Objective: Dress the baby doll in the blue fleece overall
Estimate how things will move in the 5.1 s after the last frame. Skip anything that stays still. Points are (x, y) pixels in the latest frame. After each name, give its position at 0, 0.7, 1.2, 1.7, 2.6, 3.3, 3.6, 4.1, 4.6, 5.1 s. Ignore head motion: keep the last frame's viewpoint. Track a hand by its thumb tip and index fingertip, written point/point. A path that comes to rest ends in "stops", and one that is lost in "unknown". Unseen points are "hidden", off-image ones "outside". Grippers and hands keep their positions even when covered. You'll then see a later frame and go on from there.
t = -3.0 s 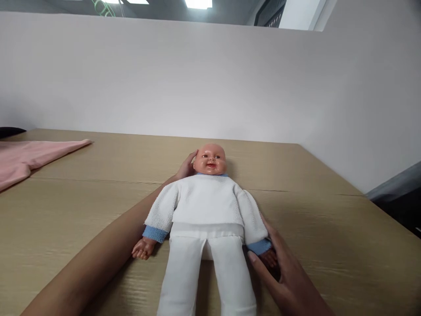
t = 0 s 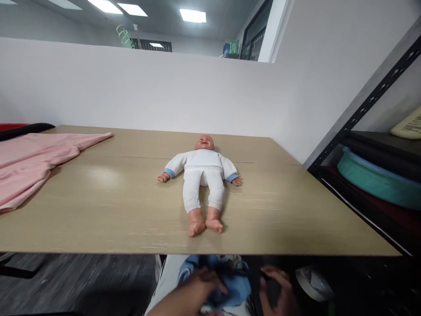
blue fleece overall: (222, 281) (222, 289) (217, 285) (214, 282) (209, 199) (211, 180) (211, 179) (208, 193) (210, 213) (210, 208)
left hand: (217, 300)/(223, 283) (221, 282)/(218, 279) (218, 282)/(226, 257) (215, 300)/(227, 259) (209, 178)/(211, 171) (195, 181)/(192, 180) (194, 172)/(199, 177) (182, 187)/(194, 195) (199, 213)/(199, 204) (197, 192)/(194, 196)
right hand: (258, 279)/(263, 269) (230, 265)/(229, 251) (230, 275)/(231, 268) unknown

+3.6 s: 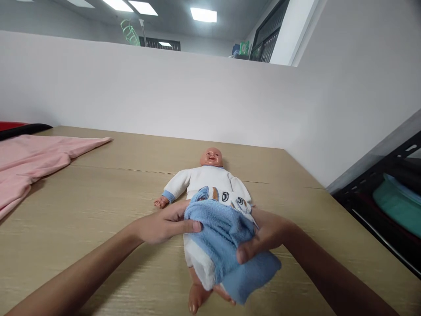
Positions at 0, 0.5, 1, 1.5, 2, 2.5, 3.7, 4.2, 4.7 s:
blue fleece overall: (226, 239) (223, 274) (221, 291) (220, 267) (214, 285) (216, 282) (221, 260) (230, 255) (234, 246)
left hand: (201, 226)/(207, 225) (182, 286)/(201, 276) (206, 294)/(204, 259) (203, 240)/(198, 242) (193, 268)/(190, 260) (190, 259)/(194, 250) (215, 233)/(212, 213) (241, 240)/(242, 239) (231, 244)/(240, 242)
right hand: (235, 263)/(205, 221) (234, 262)/(207, 237) (221, 277)/(207, 259) (219, 243)/(214, 239) (206, 275)/(198, 262) (211, 268)/(203, 249) (241, 257)/(228, 236) (252, 280)/(247, 267) unknown

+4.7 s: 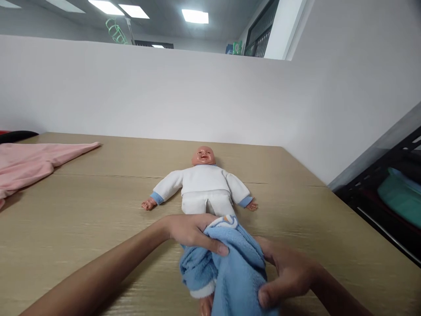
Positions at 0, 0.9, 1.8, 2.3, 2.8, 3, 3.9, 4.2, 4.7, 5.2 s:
blue fleece overall: (230, 263) (227, 261) (232, 272) (233, 286) (231, 287) (230, 281) (222, 255) (214, 258) (209, 240) (210, 247)
left hand: (225, 263)/(237, 257) (197, 284)/(227, 261) (221, 305)/(237, 283) (226, 280)/(229, 248) (226, 288)/(227, 247) (224, 281)/(228, 239) (224, 265)/(223, 249) (198, 268)/(196, 238) (183, 230)/(180, 226) (180, 224)/(184, 222)

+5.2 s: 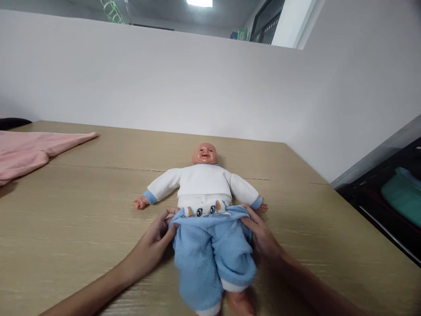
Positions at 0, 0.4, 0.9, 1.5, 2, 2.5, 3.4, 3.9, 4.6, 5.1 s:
blue fleece overall: (212, 243) (208, 235) (207, 224) (203, 226) (205, 219) (202, 225) (205, 217) (207, 220) (203, 219) (202, 214)
left hand: (181, 220)/(185, 218) (182, 202)/(183, 194) (182, 197)/(181, 194) (173, 206)/(179, 199) (173, 201)/(183, 190) (168, 197)/(172, 197) (177, 184)/(184, 182) (179, 186)/(180, 192) (172, 178)/(175, 182) (171, 181)/(174, 183)
right hand: (239, 215)/(234, 211) (237, 210)/(234, 209) (227, 193)/(227, 195) (233, 214)/(226, 200) (236, 196)/(226, 193) (237, 207)/(233, 202) (236, 188)/(229, 185) (234, 187)/(230, 188) (184, 164)/(182, 164) (173, 170)/(166, 167)

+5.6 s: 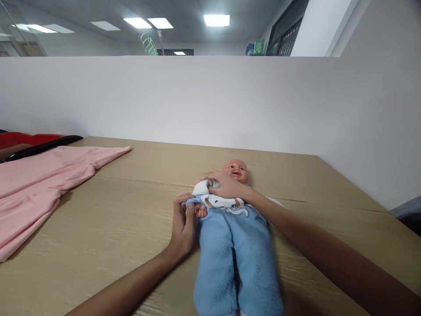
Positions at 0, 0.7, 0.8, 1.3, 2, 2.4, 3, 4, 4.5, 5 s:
baby doll: (230, 214) (230, 214) (230, 214) (231, 211) (232, 212) (236, 218) stops
left hand: (191, 203)/(193, 200) (201, 186)/(200, 188) unknown
right hand: (209, 188)/(199, 185) (216, 187)/(216, 192) (217, 186)/(217, 191) (225, 183)/(220, 184) (260, 203)/(258, 195) (297, 235)/(297, 216) (262, 207)/(259, 194) unknown

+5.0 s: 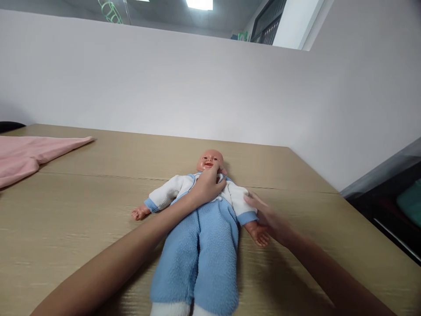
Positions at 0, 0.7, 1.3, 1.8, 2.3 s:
blue fleece overall: (201, 239) (203, 241) (204, 235) (209, 236) (209, 237)
left hand: (224, 179)/(226, 174) (212, 183)/(212, 178) (177, 200)/(178, 206) (176, 192)/(177, 196) (217, 191)/(219, 186)
right hand: (244, 201)/(240, 194) (256, 215)/(253, 202) (241, 200)/(233, 199) (242, 204)/(240, 206) (260, 210)/(261, 194)

